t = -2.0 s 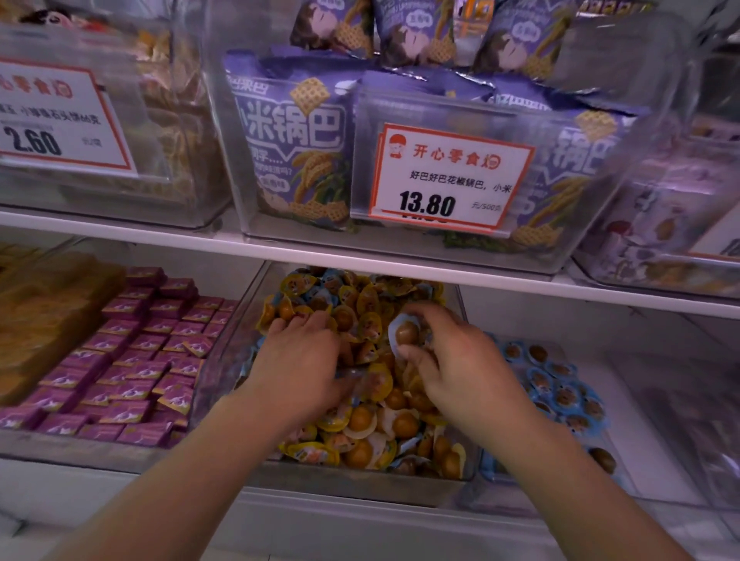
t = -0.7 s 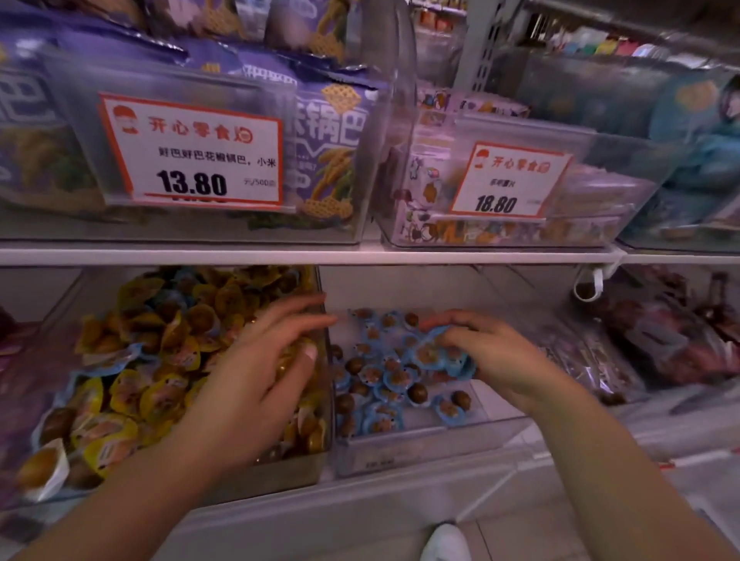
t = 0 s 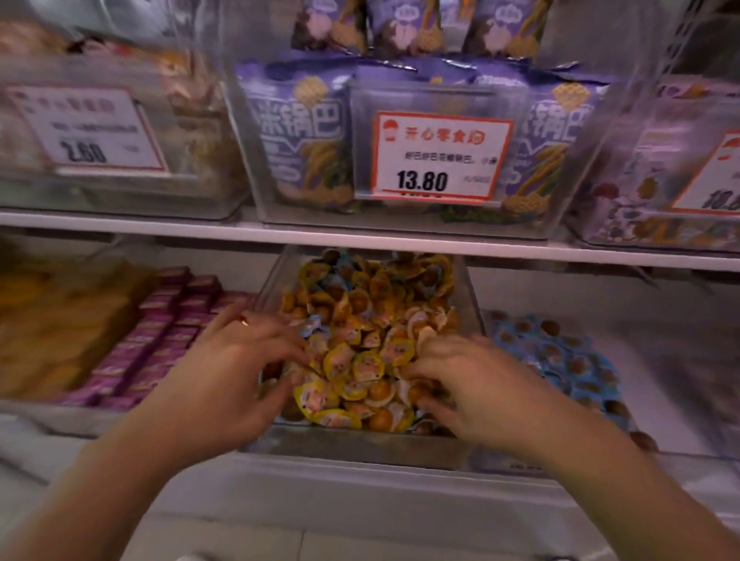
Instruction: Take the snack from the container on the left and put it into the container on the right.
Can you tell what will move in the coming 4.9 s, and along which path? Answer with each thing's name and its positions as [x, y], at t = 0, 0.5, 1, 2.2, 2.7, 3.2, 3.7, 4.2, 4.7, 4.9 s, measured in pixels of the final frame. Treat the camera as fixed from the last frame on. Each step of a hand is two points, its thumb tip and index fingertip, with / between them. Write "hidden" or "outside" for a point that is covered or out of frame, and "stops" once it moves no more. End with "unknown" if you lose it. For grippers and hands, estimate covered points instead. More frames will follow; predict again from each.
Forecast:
bunch of blue snack cups: hidden hidden hidden [256, 336] [225, 331] [245, 333] [347, 332] [515, 318] hidden hidden
blue snack cup: hidden hidden hidden [349, 333] [305, 363] [329, 353] [403, 332] hidden hidden hidden
left hand: [298, 385]/[310, 373] [308, 398]/[304, 371] [292, 366]/[291, 343] [278, 341]/[249, 329] [243, 323]/[251, 319] [264, 321]/[272, 314] [362, 332]/[361, 310] [487, 351]/[473, 274] [375, 323]/[388, 317] [306, 337]/[325, 328]
right hand: [411, 395]/[391, 366] [391, 352]/[386, 336] [318, 401]/[324, 381] [339, 346]/[331, 311] [280, 415]/[294, 347] [317, 365]/[315, 365] [394, 303]/[386, 306] [494, 306]/[486, 308] [600, 308]/[582, 303] [465, 311]/[445, 306]

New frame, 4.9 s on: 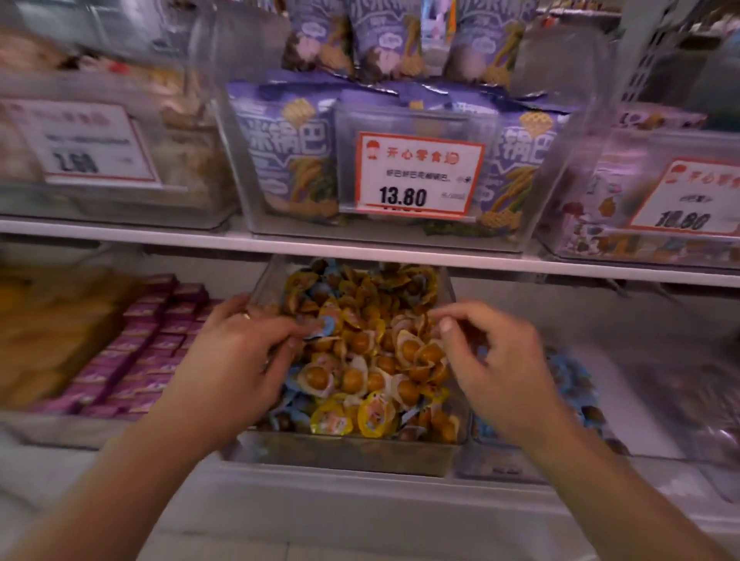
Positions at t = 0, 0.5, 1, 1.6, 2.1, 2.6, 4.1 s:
bunch of blue snack cups: hidden hidden [252, 324] [325, 356] [317, 367] [308, 365] [300, 338]
left hand: [292, 345]/[311, 336] [287, 400]/[295, 360] [266, 338]/[236, 334] [321, 333]/[333, 343] [309, 339]/[322, 344] [301, 338]/[315, 341] [302, 318]/[302, 309]
right hand: [445, 319]/[426, 315] [313, 360]/[307, 316] [348, 343]/[341, 323] [312, 333]/[323, 289] [293, 315]/[290, 304] [351, 304]/[338, 288] [365, 301]/[359, 284]

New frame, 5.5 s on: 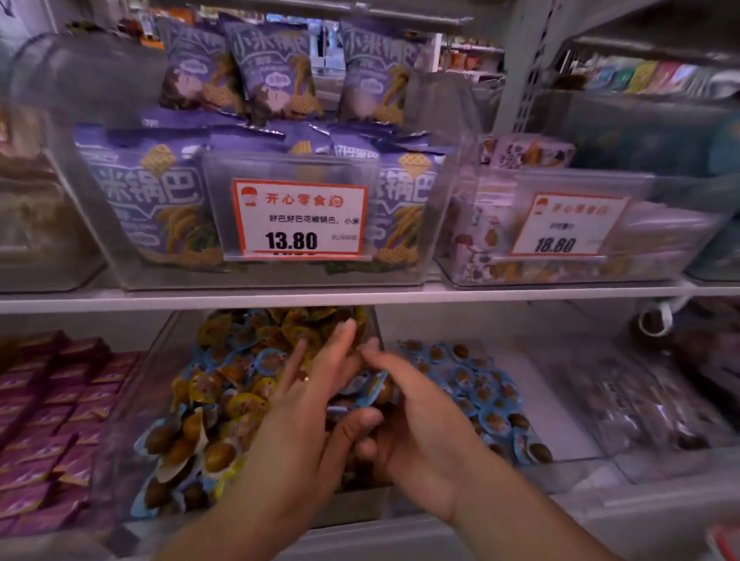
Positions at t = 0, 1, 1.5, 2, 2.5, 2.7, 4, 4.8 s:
bunch of blue snack cups: hidden hidden hidden [237, 396] [164, 403] [154, 411] [200, 449] [188, 451]
left hand: [377, 398]/[358, 316] [220, 369]/[237, 357] [83, 440]/[102, 404] [77, 419]/[101, 389] [97, 417]/[123, 386] [97, 417]/[121, 385] [197, 397]/[211, 391] [190, 403]/[202, 399]
right hand: [354, 352]/[326, 360] [457, 318]/[443, 308] [155, 462]/[164, 408] [231, 425]/[223, 399] [174, 420]/[205, 374] [163, 429]/[172, 411] [239, 354]/[233, 339] [241, 362]/[229, 363]

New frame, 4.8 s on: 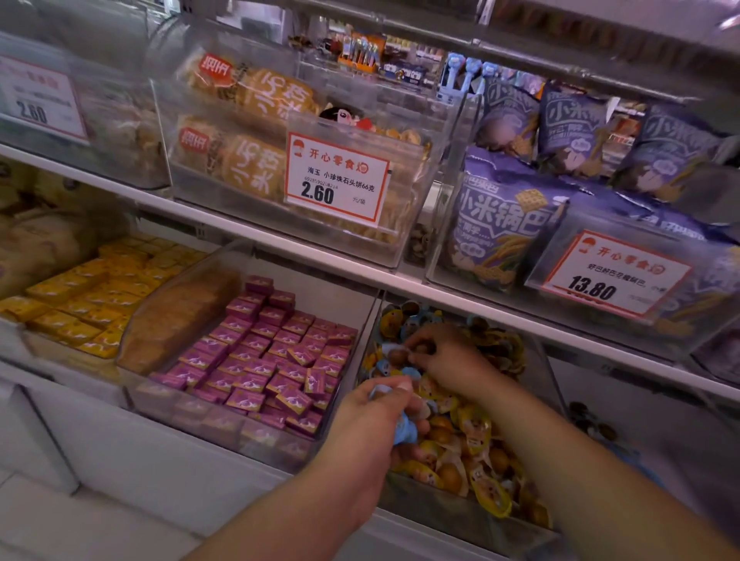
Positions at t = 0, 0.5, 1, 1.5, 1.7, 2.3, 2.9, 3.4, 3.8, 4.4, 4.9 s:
bunch of blue snack cups: [399, 420] [400, 416] [397, 417] [410, 385] [461, 372] hidden hidden [584, 418] hidden hidden hidden
left hand: [409, 381]/[416, 381] [411, 380]/[416, 377] [408, 381]/[413, 377] [422, 360]/[424, 353] [472, 370]/[474, 362] [606, 424]/[613, 382] [682, 433]/[686, 392] [594, 411]/[597, 401] [458, 411]/[446, 383] [433, 412]/[418, 376] [432, 416]/[421, 383]
right hand: [410, 357]/[403, 356] [385, 373]/[385, 346] [400, 391]/[397, 377] [456, 359]/[460, 335] [473, 368]/[476, 343] [582, 383]/[549, 381] [637, 419]/[584, 404] [621, 385]/[587, 387] [599, 380]/[593, 377] [394, 354]/[388, 299] [394, 366]/[381, 316]

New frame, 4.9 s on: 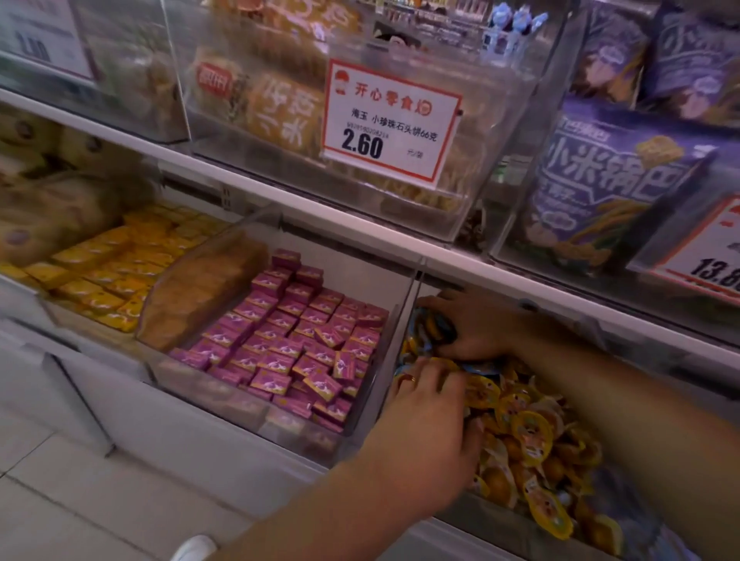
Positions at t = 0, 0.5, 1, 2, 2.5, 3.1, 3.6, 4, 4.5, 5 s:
bunch of blue snack cups: hidden hidden hidden [456, 374] [463, 368] [471, 361] [474, 359] [525, 358] [651, 415] [731, 447]
left hand: [478, 414]/[464, 375] [476, 406]/[475, 373] [488, 373]/[483, 325] [468, 375]/[485, 351] [471, 385]/[469, 349] [476, 355]/[478, 331] [477, 350]/[474, 327] [528, 348]/[527, 320] [691, 462]/[668, 358] [647, 422]/[633, 396]
right hand: [430, 353]/[416, 297] [434, 335]/[419, 313] [509, 414]/[493, 345] [579, 381]/[559, 366] [501, 400]/[500, 361] [499, 376]/[480, 346] [519, 352]/[507, 343] [567, 359]/[520, 354] [619, 405]/[601, 388] outside/[718, 403]

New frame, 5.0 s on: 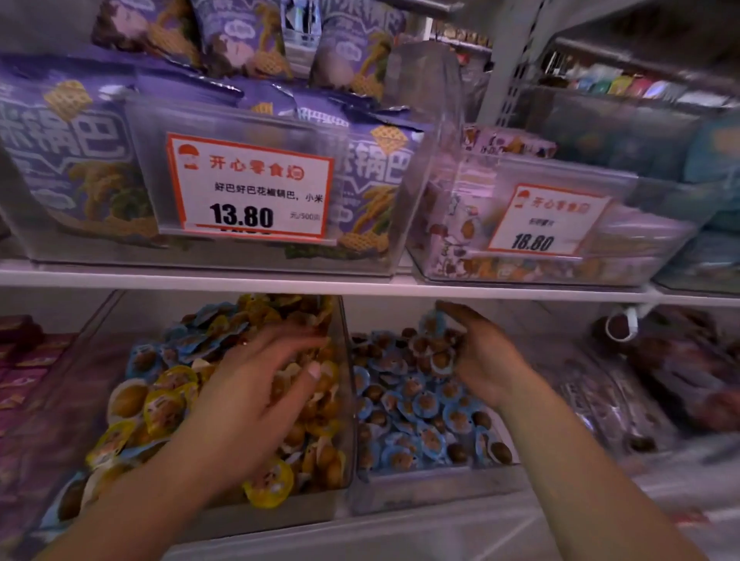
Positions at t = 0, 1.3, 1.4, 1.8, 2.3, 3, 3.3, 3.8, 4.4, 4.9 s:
bunch of blue snack cups: hidden hidden hidden hidden hidden [228, 361] [223, 364] [215, 369] [205, 375] [217, 354]
blue snack cup: hidden hidden hidden hidden hidden hidden hidden [273, 398] [274, 419] [275, 395]
left hand: [319, 363]/[327, 340] [203, 438]/[178, 385] [203, 436]/[178, 387] [199, 436]/[186, 385] [166, 382]/[136, 324] [192, 374]/[185, 366] [250, 378]/[271, 353] [211, 389]/[206, 370] [215, 368]/[214, 359] [198, 338]/[221, 326]
right hand: [441, 308]/[425, 312] [139, 386]/[155, 344] [137, 383]/[158, 346] [136, 382]/[145, 364] [190, 310]/[227, 321] [248, 455]/[247, 371] [250, 443]/[242, 386] [276, 387]/[255, 374] [265, 449]/[237, 386] [259, 411]/[253, 379]

